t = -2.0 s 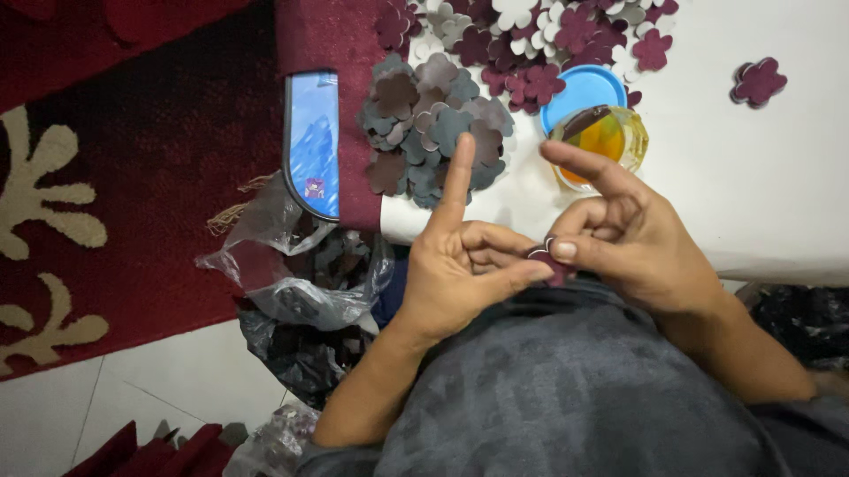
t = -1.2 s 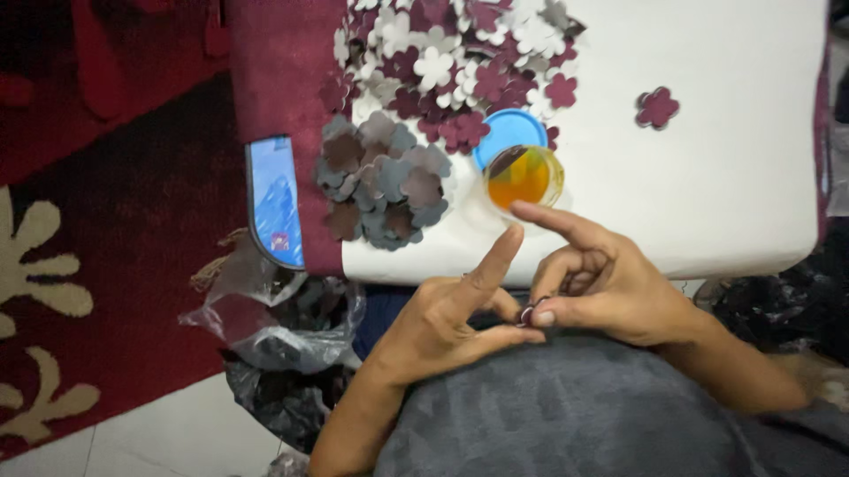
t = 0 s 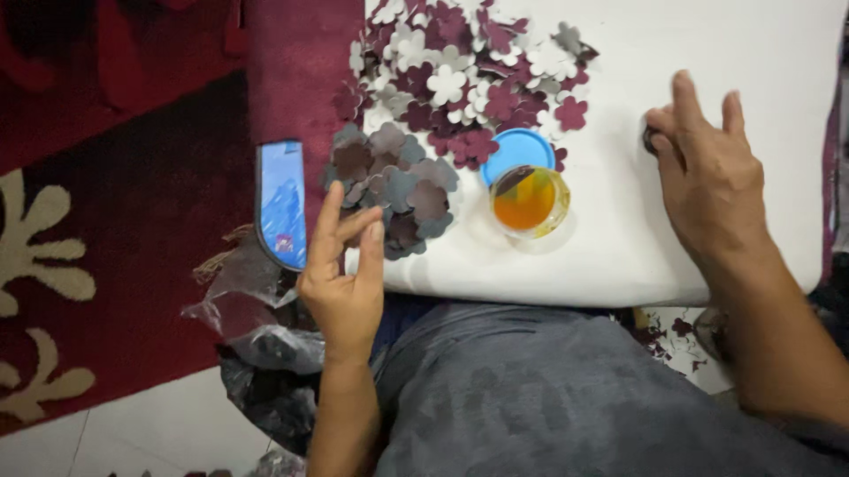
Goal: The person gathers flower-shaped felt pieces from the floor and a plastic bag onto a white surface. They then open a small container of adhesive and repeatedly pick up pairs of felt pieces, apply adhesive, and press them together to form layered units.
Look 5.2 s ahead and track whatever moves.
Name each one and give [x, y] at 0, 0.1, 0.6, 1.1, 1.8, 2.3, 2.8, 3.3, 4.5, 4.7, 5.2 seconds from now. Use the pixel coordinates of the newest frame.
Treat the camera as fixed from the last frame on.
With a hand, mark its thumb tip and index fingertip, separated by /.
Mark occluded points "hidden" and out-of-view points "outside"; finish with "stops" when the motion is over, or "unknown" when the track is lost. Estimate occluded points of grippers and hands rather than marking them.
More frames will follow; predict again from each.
maroon felt flower with white back: [560, 158] [560, 158] [560, 158] [560, 158] [575, 196] [452, 224] [449, 226] [467, 228] [503, 242] [507, 243] [514, 271]
left hand: [378, 226]/[337, 185] [382, 224]/[342, 183] [429, 211]/[412, 182] [416, 208]/[403, 194] [526, 254]/[510, 211] [452, 238]/[447, 222] [450, 238]/[417, 189] [450, 234]/[422, 183] [477, 251]/[437, 192] [475, 253]/[436, 194] [490, 267]/[467, 205]
right hand: [650, 139]/[680, 72] [640, 173]/[685, 98] [685, 132]/[722, 61] [562, 159]/[565, 98] [605, 196]/[639, 111] [518, 251]/[530, 203] [523, 258]/[545, 214] [521, 273]/[546, 231] [533, 254]/[498, 242] [549, 249]/[517, 235] [521, 267]/[523, 243]

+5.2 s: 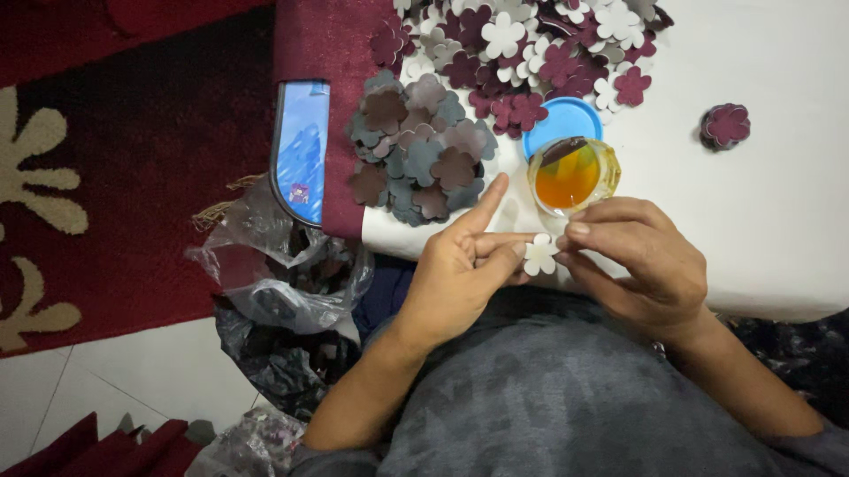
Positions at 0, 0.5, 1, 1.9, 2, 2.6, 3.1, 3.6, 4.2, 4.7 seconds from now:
maroon felt flower with white back: [540, 254] [531, 251] [534, 254] [471, 249] [471, 252] [476, 274] [541, 251] [535, 244] [535, 238] [527, 234]
brown felt flower: [454, 168] [454, 168] [459, 178] [408, 175] [417, 186] [434, 181] [525, 240] [532, 240] [531, 234] [524, 231]
left hand: [522, 246]/[503, 176] [450, 166]/[439, 143] [450, 188]/[446, 155] [391, 174]/[384, 165] [395, 179]/[384, 174] [438, 192]/[430, 188] [503, 241]/[505, 184] [507, 238]/[498, 170] [512, 235]/[478, 162] [513, 234]/[461, 159]
right hand: [558, 249]/[572, 221] [556, 256]/[561, 222] [557, 258]/[562, 224] [487, 250]/[469, 203] [484, 254]/[474, 190] [503, 278]/[507, 186] [568, 248]/[592, 135] [564, 233]/[584, 130] [553, 232]/[581, 126] [555, 235]/[596, 131]

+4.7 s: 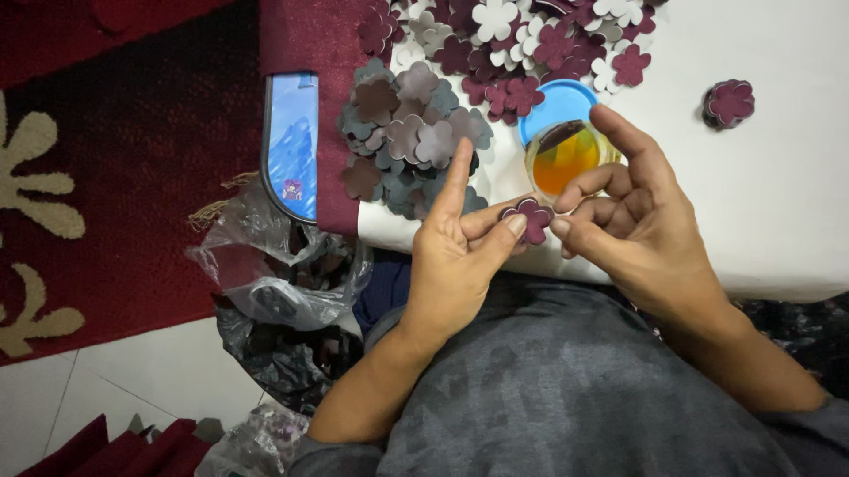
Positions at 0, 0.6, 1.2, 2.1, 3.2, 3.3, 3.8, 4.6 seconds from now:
maroon felt flower with white back: [529, 221] [530, 224] [537, 227] [556, 223] [564, 231] [563, 229] [565, 231] [572, 233]
brown felt flower: [527, 219] [530, 222] [537, 225] [559, 220] [568, 229] [566, 227] [568, 228] [576, 229]
left hand: [515, 222]/[459, 146] [527, 227]/[462, 143] [528, 234]/[466, 153] [557, 233]/[497, 143] [564, 242]/[534, 167] [564, 240]/[534, 166] [561, 238]/[536, 166] [567, 244]/[535, 163]
right hand: [559, 221]/[599, 111] [557, 220]/[587, 116] [561, 242]/[595, 132] [581, 230]/[617, 128] [585, 233]/[617, 137] [585, 231]/[618, 136] [583, 232]/[623, 136] [591, 242]/[618, 145]

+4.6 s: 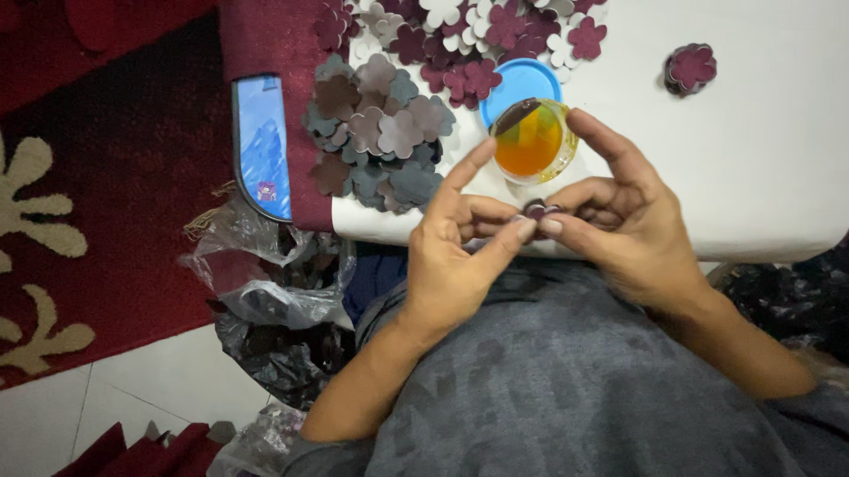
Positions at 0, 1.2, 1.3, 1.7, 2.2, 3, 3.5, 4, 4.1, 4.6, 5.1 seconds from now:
maroon felt flower with white back: [536, 216] [675, 88] stops
maroon felt flower with white back: [480, 78] [476, 84] [476, 85] [458, 131] [479, 180] [510, 202] [511, 204] [531, 232] [531, 234] [518, 232] [510, 237]
left hand: [526, 228]/[487, 146] [483, 83]/[480, 63] [467, 69]/[463, 55] [434, 135]/[422, 92] [458, 176]/[428, 122] [488, 200]/[445, 121] [490, 198]/[441, 118] [503, 221]/[472, 131] [504, 226]/[480, 138] [380, 135]/[358, 113] [380, 133]/[367, 130]
right hand: [554, 224]/[576, 119] [526, 193]/[549, 138] [516, 195]/[544, 137] [534, 216]/[563, 149] [529, 253]/[554, 190] [549, 217]/[516, 202] [554, 220]/[519, 200] [551, 220]/[567, 175] [549, 229]/[565, 177] [539, 235]/[550, 186] [530, 237]/[533, 190]

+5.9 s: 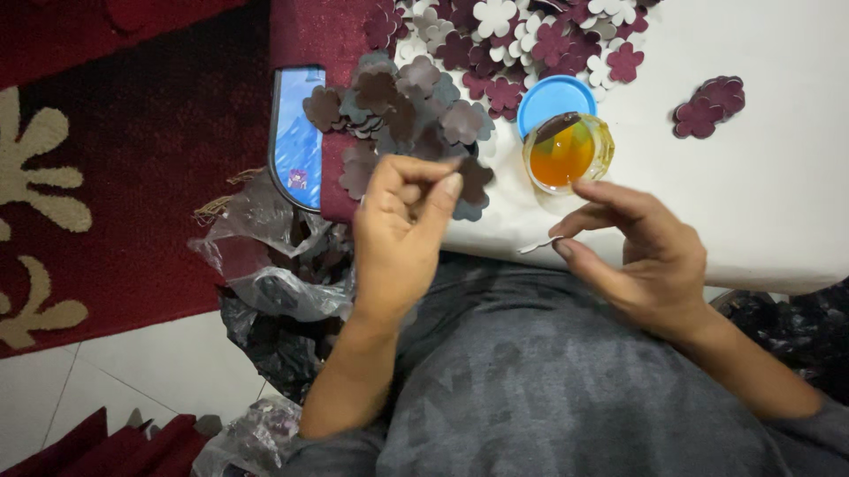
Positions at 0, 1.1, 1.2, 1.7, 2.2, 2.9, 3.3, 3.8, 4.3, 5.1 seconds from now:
maroon felt flower with white back: [537, 245] [540, 217] [543, 217] [540, 213] [530, 214] [541, 224] [566, 232] [685, 106] stops
brown felt flower: [471, 179] [535, 212] [537, 212] [538, 209] [528, 212] [540, 221] [566, 230] hidden hidden hidden
maroon felt flower with white back: [624, 62] [624, 62] [624, 62] [624, 62] [624, 62] [624, 62] [624, 62] [624, 62] [626, 67] [501, 198]
left hand: [454, 184]/[444, 170] [507, 216]/[496, 149] [504, 213]/[493, 146] [534, 222]/[489, 145] [519, 217]/[474, 144] [534, 235]/[476, 147] [558, 249]/[512, 143] [477, 188]/[460, 141] [435, 165]/[417, 129] [492, 201]/[489, 166]
right hand: [563, 245]/[580, 181] [566, 217]/[577, 134] [566, 217]/[577, 134] [560, 218]/[576, 132] [577, 214]/[593, 136] [559, 228]/[573, 143] [588, 226]/[612, 139] [703, 78]/outside [625, 87]/outside [548, 195]/[574, 151]

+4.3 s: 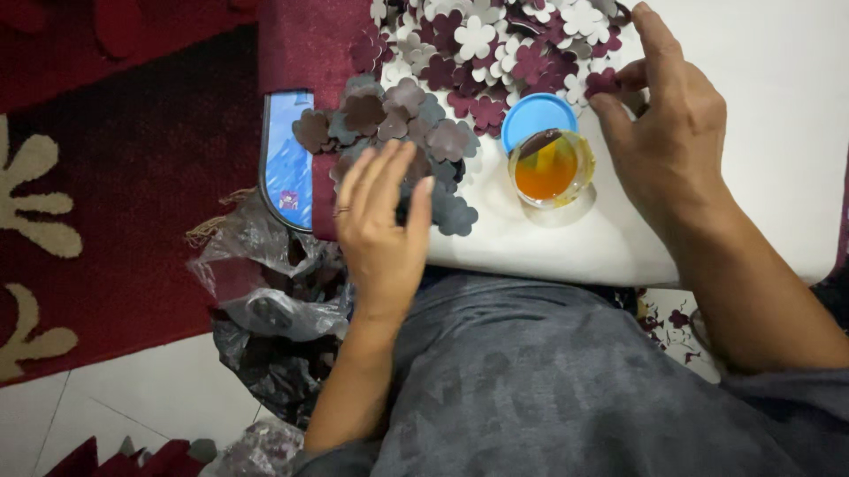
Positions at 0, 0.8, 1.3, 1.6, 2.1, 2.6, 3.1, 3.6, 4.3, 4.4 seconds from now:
maroon felt flower with white back: [602, 85] [490, 211] [490, 208] [503, 206] [553, 205] [558, 212] [554, 220] [562, 243] [572, 224] [570, 222]
brown felt flower: [362, 113] [362, 113] [362, 113] [362, 113] [362, 113] [362, 113] [362, 113] [362, 113] [364, 93] [366, 97]
left hand: [425, 182]/[407, 148] [482, 215]/[478, 181] [476, 210]/[476, 181] [491, 211]/[485, 170] [533, 209]/[509, 138] [533, 217]/[491, 137] [531, 220]/[490, 143] [543, 234]/[536, 186] [366, 115]/[355, 106] [370, 124]/[361, 118]
right hand: [603, 103]/[643, 20] [534, 207]/[558, 165] [536, 233]/[561, 178] [535, 255]/[561, 205] [606, 254]/[595, 225] [581, 235]/[559, 219] [617, 233]/[609, 215] [580, 245]/[598, 230] [587, 228]/[610, 203] [587, 229]/[609, 202]

